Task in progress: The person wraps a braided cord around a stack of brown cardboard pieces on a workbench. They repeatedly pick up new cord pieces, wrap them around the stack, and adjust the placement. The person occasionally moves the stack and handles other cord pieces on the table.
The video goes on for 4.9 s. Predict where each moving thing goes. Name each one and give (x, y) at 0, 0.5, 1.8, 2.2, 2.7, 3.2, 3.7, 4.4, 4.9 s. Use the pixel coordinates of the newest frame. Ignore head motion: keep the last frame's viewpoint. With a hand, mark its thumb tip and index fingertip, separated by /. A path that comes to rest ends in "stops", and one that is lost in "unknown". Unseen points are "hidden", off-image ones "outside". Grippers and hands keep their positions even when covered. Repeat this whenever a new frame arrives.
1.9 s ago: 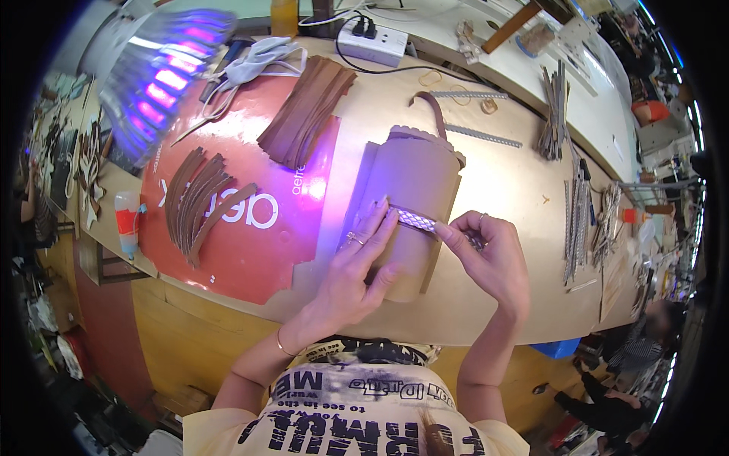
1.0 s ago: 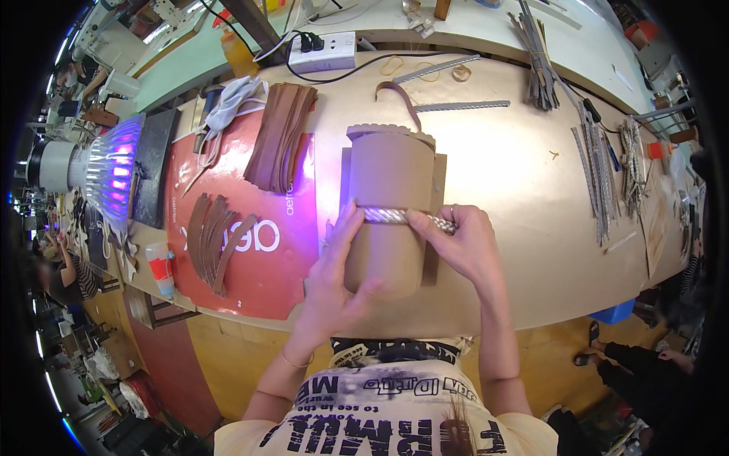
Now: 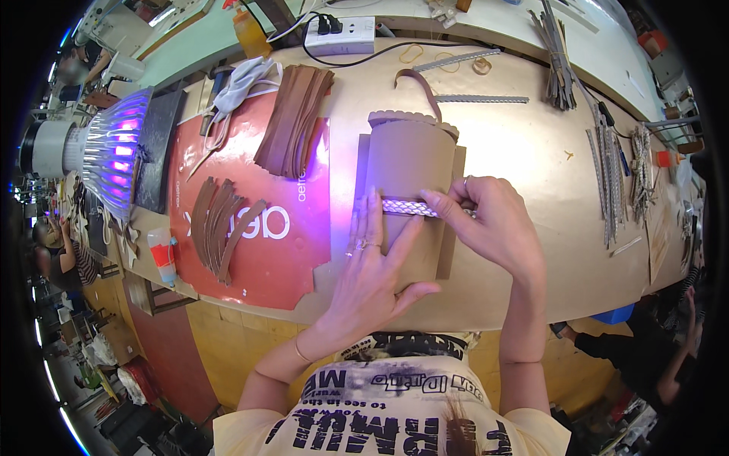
metallic braided cord: (412, 207) (393, 201) (421, 209) (419, 209) (417, 208) (410, 208) (426, 209) stops
brown leather strip: (410, 199) (395, 209) (419, 201) (418, 201) (418, 202) (411, 202) (424, 203) stops
left hand: (437, 287)/(416, 214) (441, 287)/(417, 211) (441, 296)/(417, 212) (439, 298)/(415, 215) (437, 300)/(411, 221) (439, 298)/(412, 212) (434, 299)/(410, 206) (431, 288)/(403, 200) (404, 264)/(387, 198)
right hand: (426, 197)/(455, 214) (398, 189)/(422, 196) (441, 213)/(454, 221) (444, 212)/(453, 220) (436, 210)/(443, 217) (433, 211)/(442, 227) (442, 205)/(438, 220) (449, 192)/(453, 199) (436, 197)/(422, 210)

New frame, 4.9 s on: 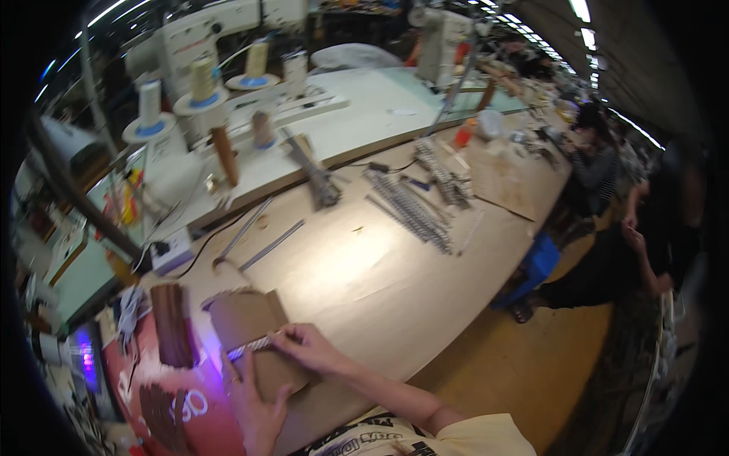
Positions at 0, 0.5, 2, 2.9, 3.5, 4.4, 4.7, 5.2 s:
metallic braided cord: (254, 345) (215, 403) (178, 409) (179, 424) stops
brown leather strip: (253, 341) (214, 401) (180, 410) (181, 423) stops
metallic braided cord: (272, 245) (272, 245) (272, 245) (281, 247) (317, 262) (325, 285) (336, 287) (344, 286)
left hand: (283, 387)/(238, 351) (218, 396)/(194, 382) (191, 421)/(189, 421) (208, 386)/(194, 380) (176, 318)/(166, 314) (162, 294)/(160, 292) stops
right hand: (269, 334)/(272, 346) (230, 395)/(234, 397) (313, 318)/(309, 316) (270, 259)/(269, 250) (321, 267)/(325, 266) (328, 288)/(330, 291) (337, 291)/(339, 292) (344, 291)/(345, 292)

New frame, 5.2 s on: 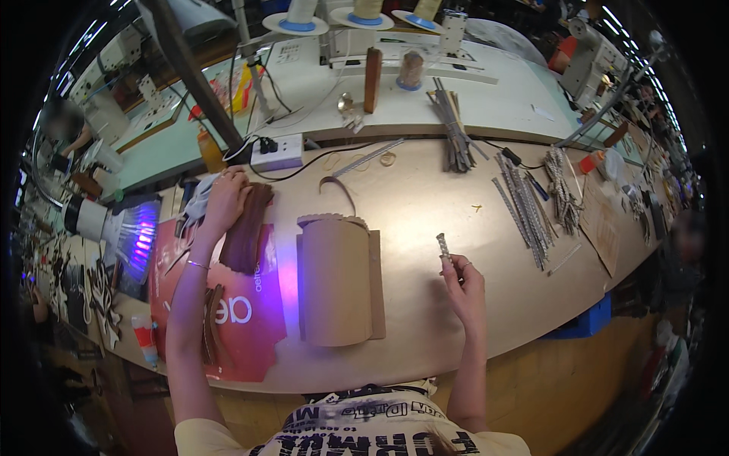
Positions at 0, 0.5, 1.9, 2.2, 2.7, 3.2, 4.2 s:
metallic braided cord: (447, 255) (432, 254) (392, 249) (327, 264) (280, 254) (283, 260) (330, 255)
brown leather strip: hidden (240, 250) (340, 268) (334, 266) (334, 264) (312, 269) (334, 266)
left hand: (247, 190)/(243, 187) (239, 267)/(241, 256) (325, 269)/(312, 255) (321, 274)/(311, 255) (329, 275)/(323, 257) (304, 272)/(290, 251) (318, 267)/(311, 251)
right hand: (445, 260)/(443, 261) (431, 262)/(429, 264) (411, 252)/(412, 256) (360, 271)/(363, 279) (323, 251)/(304, 237) (283, 237)/(282, 234) (357, 256)/(366, 263)

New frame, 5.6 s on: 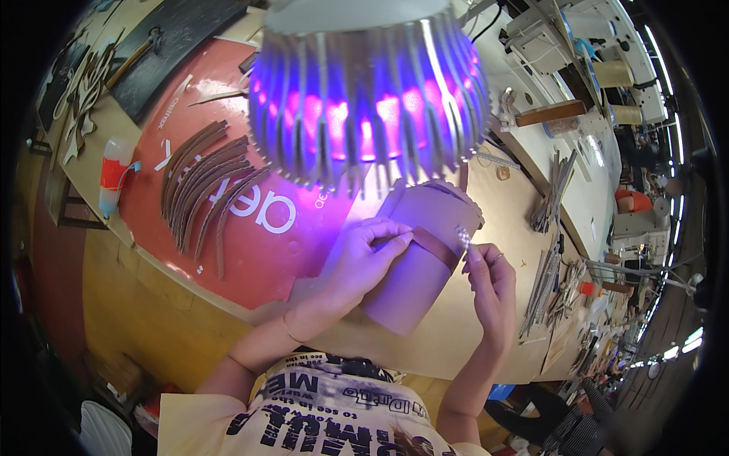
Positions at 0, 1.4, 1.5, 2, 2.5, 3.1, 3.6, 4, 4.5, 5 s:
metallic braided cord: (466, 243) (426, 242) (426, 242) (426, 242) (425, 243) (427, 244) (439, 252) (435, 254) (426, 255) (426, 257)
brown leather strip: (428, 242) (418, 248) (418, 248) (420, 245) (422, 247) (423, 248) (436, 258) (437, 249) (428, 248) (428, 251)
left hand: (409, 239)/(414, 234) (402, 239)/(412, 235) (400, 237)/(412, 235) (401, 226)/(405, 237) (404, 227)/(400, 237) (400, 229)/(394, 208) (413, 278)/(417, 233) (404, 273)/(408, 228) (397, 278)/(400, 224) (405, 303)/(406, 233)
right hand: (470, 248)/(461, 258) (431, 243)/(431, 252) (432, 243)/(432, 252) (433, 244)/(437, 253) (440, 248)/(456, 239) (440, 247)/(458, 235) (456, 261)/(471, 255) (452, 263)/(467, 258) (438, 262)/(438, 274) (437, 263)/(425, 272)

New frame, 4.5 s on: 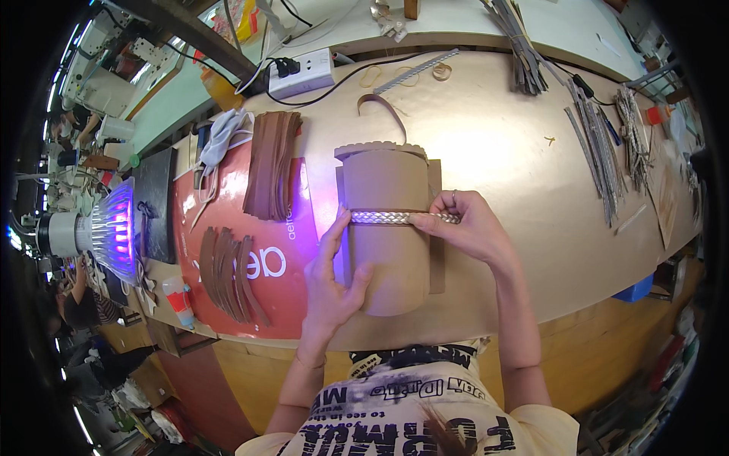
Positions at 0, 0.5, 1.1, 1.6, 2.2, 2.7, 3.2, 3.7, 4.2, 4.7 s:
metallic braided cord: (394, 218) (397, 220) (362, 223) (391, 223) (385, 226) (375, 220) (386, 213) (388, 225) (370, 215) (387, 222)
brown leather strip: (392, 211) (395, 213) (362, 216) (389, 216) (384, 220) (376, 214) (386, 208) (386, 219) (372, 209) (388, 216)
left hand: (371, 259)/(342, 212) (387, 280)/(350, 215) (364, 275)/(321, 221) (412, 291)/(383, 223) (417, 294)/(384, 226) (421, 283)/(388, 221) (399, 261)/(381, 218) (378, 255)/(371, 227) (361, 235)/(341, 186) (390, 274)/(371, 214)
right hand: (414, 216)/(434, 225) (419, 216)/(426, 229) (395, 224)/(412, 232) (424, 218)/(428, 234) (409, 216)/(418, 233) (417, 209)/(425, 228) (441, 210)/(422, 215) (445, 203)/(434, 210) (426, 229)/(430, 234) (439, 242)/(439, 243)

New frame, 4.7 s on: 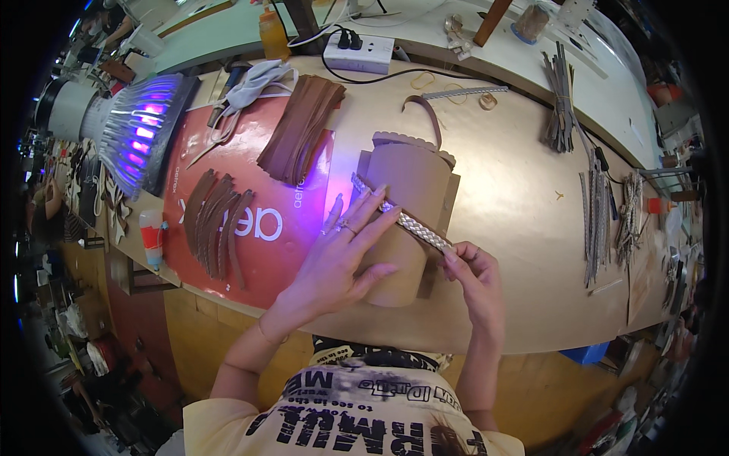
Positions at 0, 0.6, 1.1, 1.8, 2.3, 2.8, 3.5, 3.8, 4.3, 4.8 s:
metallic braided cord: (403, 219) (395, 198) (392, 190) (378, 193) (375, 194) (394, 186) (407, 202) (388, 177) (298, 164) (272, 174)
brown leather strip: (407, 214) (400, 195) (396, 188) (381, 189) (378, 190) (399, 185) (412, 200) (393, 174) (302, 160) (275, 169)
left hand: (393, 269)/(395, 206) (414, 300)/(416, 246) (415, 302)/(415, 248) (415, 300)/(414, 253) (414, 299)/(410, 253) (410, 306)/(414, 247) (398, 245)/(405, 187) (377, 211)/(355, 154) (275, 165)/(286, 149) (257, 181)/(265, 166)
right hand: (444, 252)/(443, 254) (432, 258)/(442, 242) (429, 262)/(435, 242) (428, 264)/(433, 239) (430, 261)/(432, 238) (424, 268)/(420, 236) (442, 254)/(453, 229) (423, 219)/(420, 202) (343, 206)/(346, 192) (319, 207)/(325, 200)

